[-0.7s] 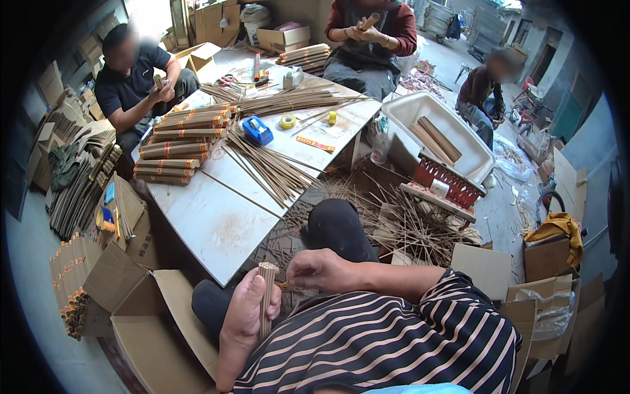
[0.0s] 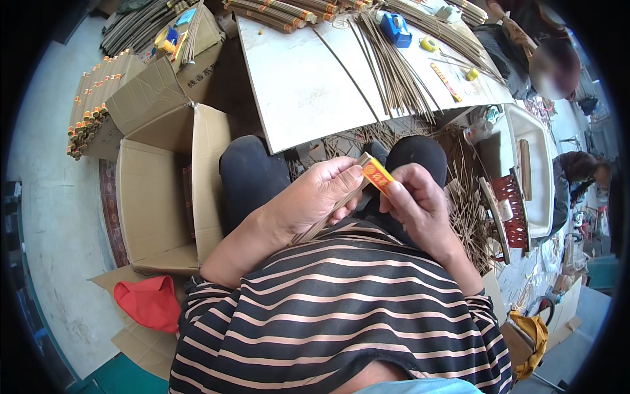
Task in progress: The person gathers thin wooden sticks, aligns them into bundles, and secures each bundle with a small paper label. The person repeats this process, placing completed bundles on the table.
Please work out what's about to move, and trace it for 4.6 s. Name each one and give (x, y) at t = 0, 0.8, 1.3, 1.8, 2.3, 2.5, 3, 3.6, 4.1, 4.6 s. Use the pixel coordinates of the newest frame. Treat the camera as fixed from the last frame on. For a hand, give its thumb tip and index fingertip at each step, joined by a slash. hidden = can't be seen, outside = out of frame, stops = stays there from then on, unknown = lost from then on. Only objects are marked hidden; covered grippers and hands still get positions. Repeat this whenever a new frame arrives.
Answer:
bundle of thin wooden sticks: (325, 215) (339, 198) (342, 195) (346, 194) (349, 193) (348, 186) (354, 183) (357, 197) (365, 218) (365, 219)
red and yellow paper label: (378, 175) (366, 169) (362, 166) (364, 166) (368, 165) (366, 158) (363, 151) (370, 168) (386, 188) (384, 187)
left hand: (361, 167)/(370, 182) (361, 170)/(372, 169) (351, 163)/(365, 160) (354, 161)/(371, 175) (358, 159)/(374, 172) (359, 157)/(368, 160) (358, 158)/(356, 144) (362, 173)/(336, 136) (383, 184)/(383, 183) (384, 191)/(383, 173)
right hand: (393, 183)/(390, 186) (370, 176)/(367, 181) (366, 176)/(363, 180) (366, 174)/(369, 187) (370, 172)/(376, 182) (370, 167)/(387, 168) (365, 166)/(358, 162) (375, 182)/(362, 166) (393, 200)/(384, 192) (389, 195)/(380, 188)

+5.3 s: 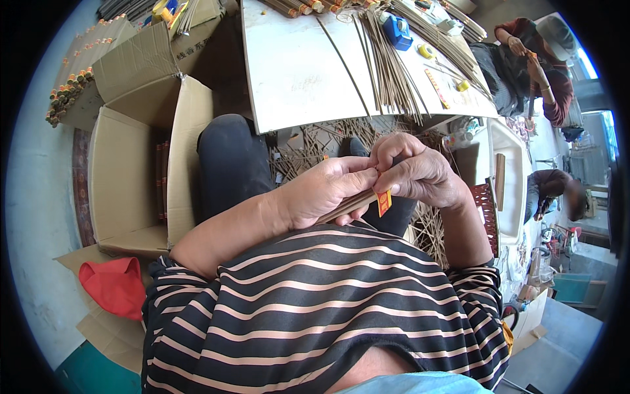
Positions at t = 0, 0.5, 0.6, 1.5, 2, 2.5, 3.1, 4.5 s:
bundle of thin wooden sticks: (345, 207) (335, 192) (338, 191) (322, 197) (325, 197) (323, 194) (322, 150) (311, 133)
red and yellow paper label: (383, 199) (372, 170) (369, 162) (360, 163) (361, 164) (371, 158) (349, 125) (331, 114)
left hand: (375, 168)/(386, 184) (365, 159)/(360, 148) (364, 159)/(358, 149) (349, 144)/(365, 161) (350, 141)/(370, 164) (366, 163)/(369, 169) (350, 122)/(352, 135) (330, 108)/(334, 120)
right hand: (392, 201)/(382, 192) (402, 165)/(387, 160) (372, 170)/(373, 170) (364, 173)/(371, 170) (363, 175)/(362, 148) (368, 171)/(374, 153) (404, 65)/(403, 64) (401, 44)/(402, 47)

